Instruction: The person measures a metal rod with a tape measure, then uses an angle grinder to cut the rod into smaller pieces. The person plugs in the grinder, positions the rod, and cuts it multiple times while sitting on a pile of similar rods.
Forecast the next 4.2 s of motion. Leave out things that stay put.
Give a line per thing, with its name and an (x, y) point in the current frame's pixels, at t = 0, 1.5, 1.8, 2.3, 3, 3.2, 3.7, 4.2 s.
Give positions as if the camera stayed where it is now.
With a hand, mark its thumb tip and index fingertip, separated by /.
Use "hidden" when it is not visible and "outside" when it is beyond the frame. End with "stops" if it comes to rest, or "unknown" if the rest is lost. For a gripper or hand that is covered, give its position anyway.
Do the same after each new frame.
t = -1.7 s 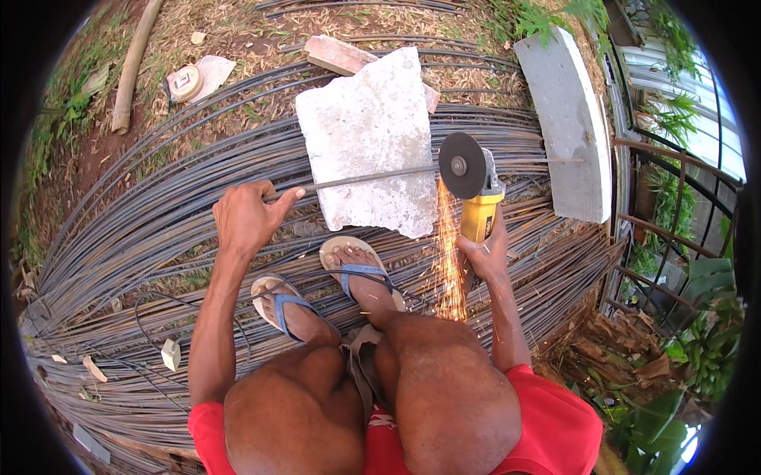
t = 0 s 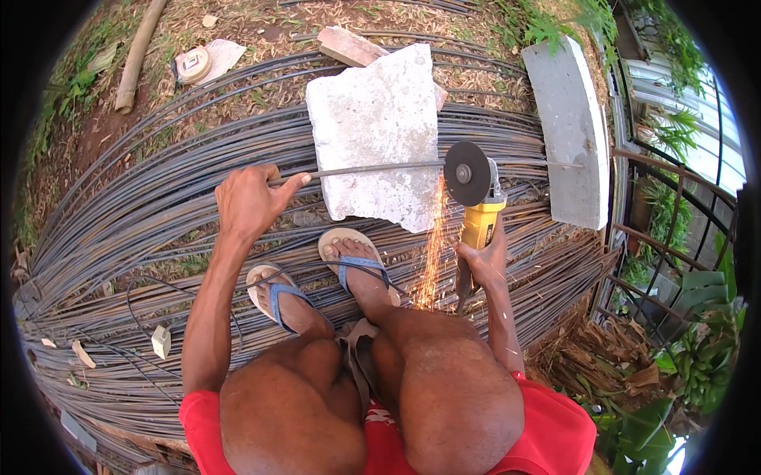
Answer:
yellow angle grinder: (479, 211) (513, 232) (510, 228) (504, 227) (499, 227) (501, 228) (497, 225) (497, 223)
long steel rod: (327, 173) (286, 184) (295, 167) (280, 180) (293, 167) (298, 174) stops
left hand: (305, 181)/(270, 196) (138, 226)/(117, 244) (196, 195)/(173, 213) (161, 213)/(142, 227) (228, 182)/(196, 204) (235, 188)/(203, 210) (257, 187)/(225, 203) (269, 187)/(239, 194)
right hand: (460, 242)/(479, 210) (489, 248)/(505, 226) (485, 248)/(501, 223) (482, 248)/(509, 220) (476, 252)/(500, 219) stops

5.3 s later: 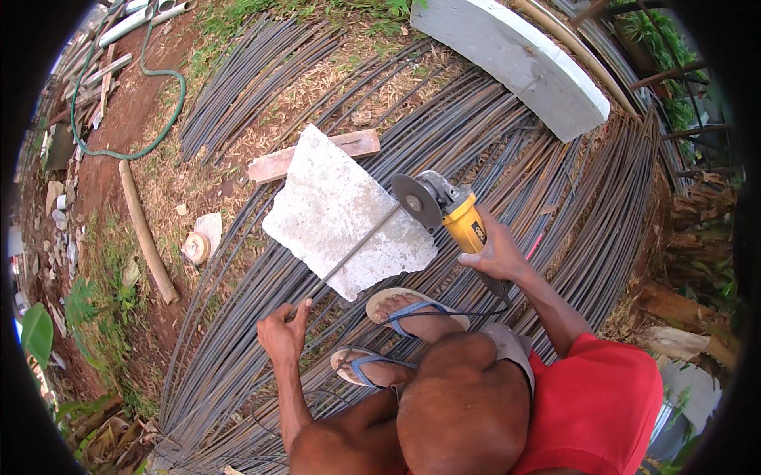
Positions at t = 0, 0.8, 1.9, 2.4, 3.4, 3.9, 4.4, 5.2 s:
yellow angle grinder: (459, 218) (461, 214) (469, 202) (469, 200) (470, 201) (473, 205) (471, 204) (468, 199)
left hand: (308, 302)/(288, 308) (311, 301)/(295, 308) (317, 297)/(302, 304) stops
right hand: (462, 257)/(468, 208) (465, 253)/(470, 203) (472, 241)/(473, 199) (473, 239)/(472, 196) (471, 241)/(472, 199) (476, 244)/(474, 204) (475, 245)/(472, 201) (471, 238)/(469, 196)

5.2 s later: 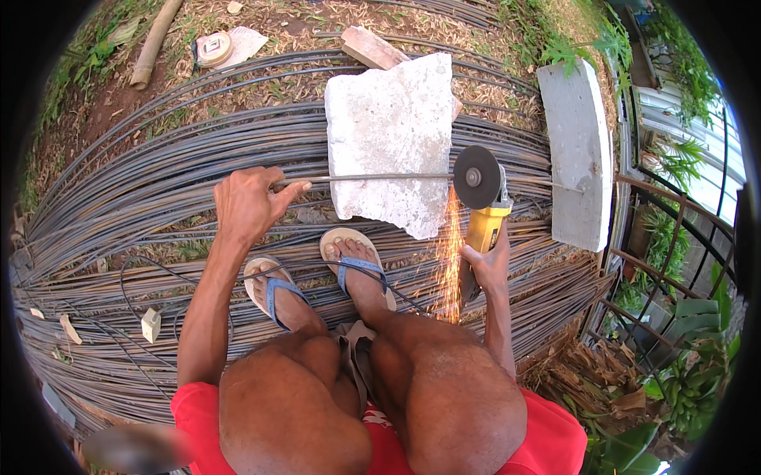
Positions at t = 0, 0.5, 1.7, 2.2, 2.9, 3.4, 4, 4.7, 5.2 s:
yellow angle grinder: (485, 216) (485, 217) (499, 223) (551, 207) (552, 215) (528, 217) (531, 216) (515, 215) (530, 238)
long steel rod: (332, 178) (331, 179) (331, 179) (334, 190) (333, 203) (331, 200) (333, 202) (328, 155) (305, 187)
short steel rod piece: hidden hidden (478, 179) (518, 191) (533, 196) (521, 200) (523, 200) (513, 189) (513, 189)
left hand: (304, 189)/(276, 187) (305, 190)/(278, 184) (303, 190)/(276, 188) (296, 199)/(267, 197) (293, 212)/(264, 213) (282, 209)/(251, 207) (286, 209)/(257, 209) (290, 163)/(270, 161) (138, 211)/(120, 212)
right hand: (464, 246)/(486, 214) (465, 246)/(483, 217) (474, 245)/(490, 223) (523, 219)/(549, 187) (523, 217)/(549, 191) (499, 223)/(527, 194) (504, 221)/(530, 196) (490, 223)/(513, 195) (507, 246)/(522, 223)

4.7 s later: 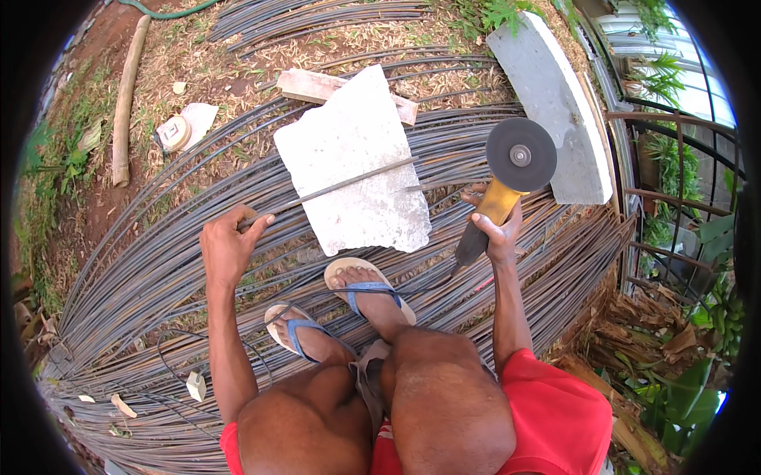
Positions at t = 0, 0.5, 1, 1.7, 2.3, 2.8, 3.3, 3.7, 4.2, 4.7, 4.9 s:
yellow angle grinder: (501, 197) (523, 216) (524, 223) (518, 228) (493, 221) (486, 224) (462, 213) stops
long steel rod: (302, 199) (301, 229) (296, 210) (292, 221) (292, 211) (292, 212) (296, 212) stops
left hand: (270, 218)/(253, 221) (157, 292)/(141, 296) (220, 249)/(196, 269) (175, 267)/(166, 280) (224, 236)/(209, 249) (250, 225)/(231, 240) (253, 226)/(235, 240) (253, 225)/(232, 243) (255, 226)/(236, 240) stops
right hand: (477, 214)/(494, 178) (500, 231)/(512, 203) (503, 236)/(513, 210) (497, 243)/(509, 219) (475, 246)/(497, 208) (470, 250)/(497, 208) (451, 247)/(469, 205) (451, 242)/(469, 202) stops

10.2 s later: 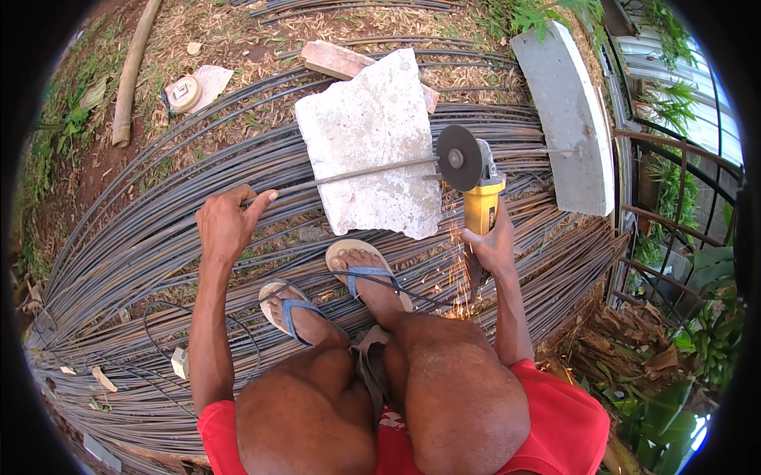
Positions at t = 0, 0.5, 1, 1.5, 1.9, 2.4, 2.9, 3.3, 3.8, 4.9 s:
yellow angle grinder: (479, 199) (508, 206) (517, 221) (528, 228) (524, 225) (505, 220) (502, 221) (484, 209) (476, 202) (473, 204)
long steel rod: (316, 183) (314, 186) (290, 188) (288, 187) (279, 189) (288, 189) (295, 197) (306, 196) stops
left hand: (272, 195)/(251, 206) (250, 212)/(227, 211) (146, 239)/(126, 257) (180, 228)/(164, 230) (142, 242)/(122, 262) (203, 220)/(170, 245) (218, 225)/(185, 250) (227, 227)/(189, 253) (230, 227)/(198, 250) (231, 227)/(197, 250)
right hand: (464, 232)/(480, 197) (483, 229)/(497, 201) (494, 241)/(512, 211) (505, 245)/(523, 216) (504, 244)/(524, 213) (486, 245)/(513, 209) (482, 245)/(512, 209) (472, 239)/(493, 201) (463, 236)/(483, 196) (461, 234)/(483, 196)

